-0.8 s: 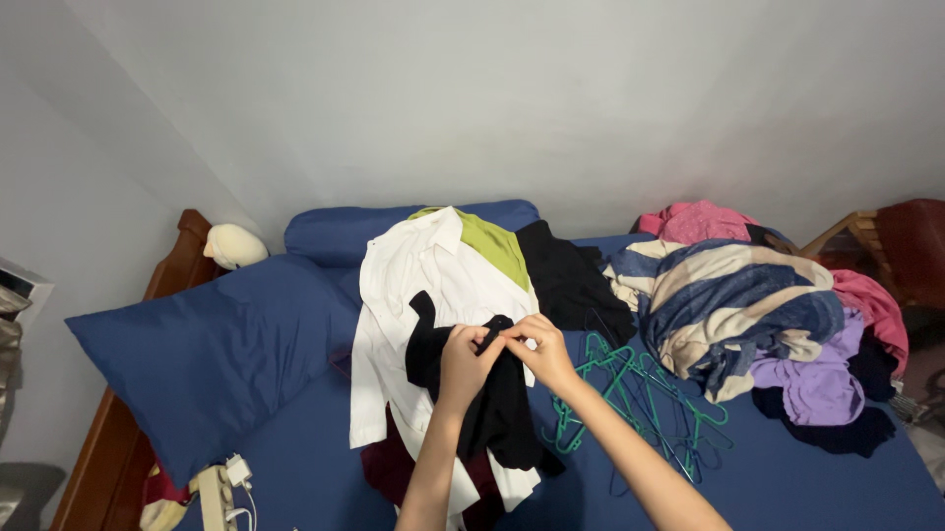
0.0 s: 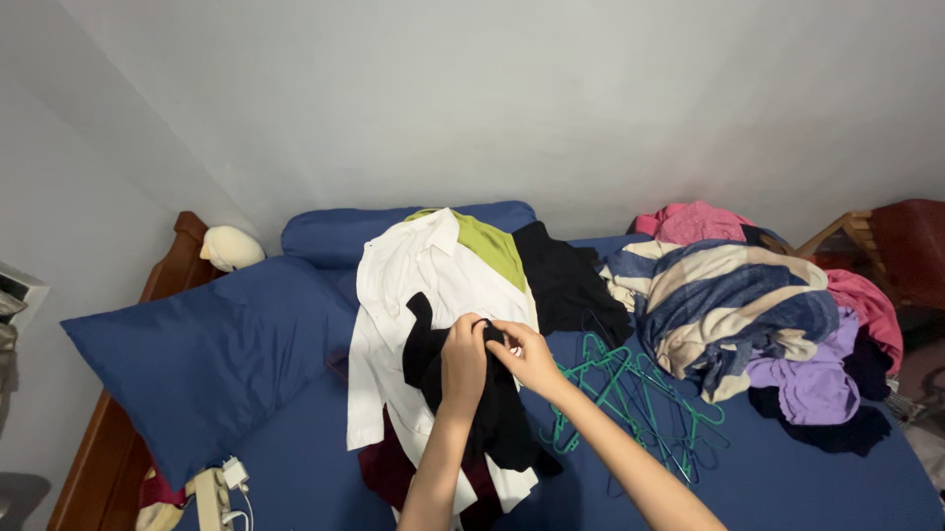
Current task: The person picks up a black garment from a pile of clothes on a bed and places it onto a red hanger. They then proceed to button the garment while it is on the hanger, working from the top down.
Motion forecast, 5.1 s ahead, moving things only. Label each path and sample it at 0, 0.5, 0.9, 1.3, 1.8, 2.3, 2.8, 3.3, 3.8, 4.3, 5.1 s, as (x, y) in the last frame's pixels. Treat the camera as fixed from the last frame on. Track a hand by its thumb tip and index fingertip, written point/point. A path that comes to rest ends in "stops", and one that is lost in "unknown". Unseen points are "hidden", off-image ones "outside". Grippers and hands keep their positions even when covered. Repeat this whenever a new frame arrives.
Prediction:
black buttoned top: (487, 398) (490, 398) (488, 397) (485, 397) (484, 397) (485, 397) (489, 405) (490, 402) (471, 403) (461, 411) (457, 369)
red hanger: hidden hidden hidden hidden hidden hidden hidden hidden (505, 365) (517, 381) (476, 316)
left hand: (481, 323)/(478, 321) (498, 341)/(484, 330) (482, 329)/(479, 325) (478, 331)/(484, 334) (485, 336)/(488, 335) (478, 332)/(490, 332) (500, 346)/(491, 338) (498, 341)/(497, 329) (439, 343)/(444, 332) (419, 406)/(419, 385) (420, 330)/(400, 300)
right hand: (490, 346)/(491, 325) (500, 327)/(498, 327) (495, 343)/(497, 320) (498, 344)/(491, 322) (510, 326)/(506, 317) (503, 338)/(497, 327) (504, 350)/(498, 322) (510, 328)/(503, 321) (511, 313)/(506, 303) (514, 390)/(518, 395) (467, 321)/(476, 338)

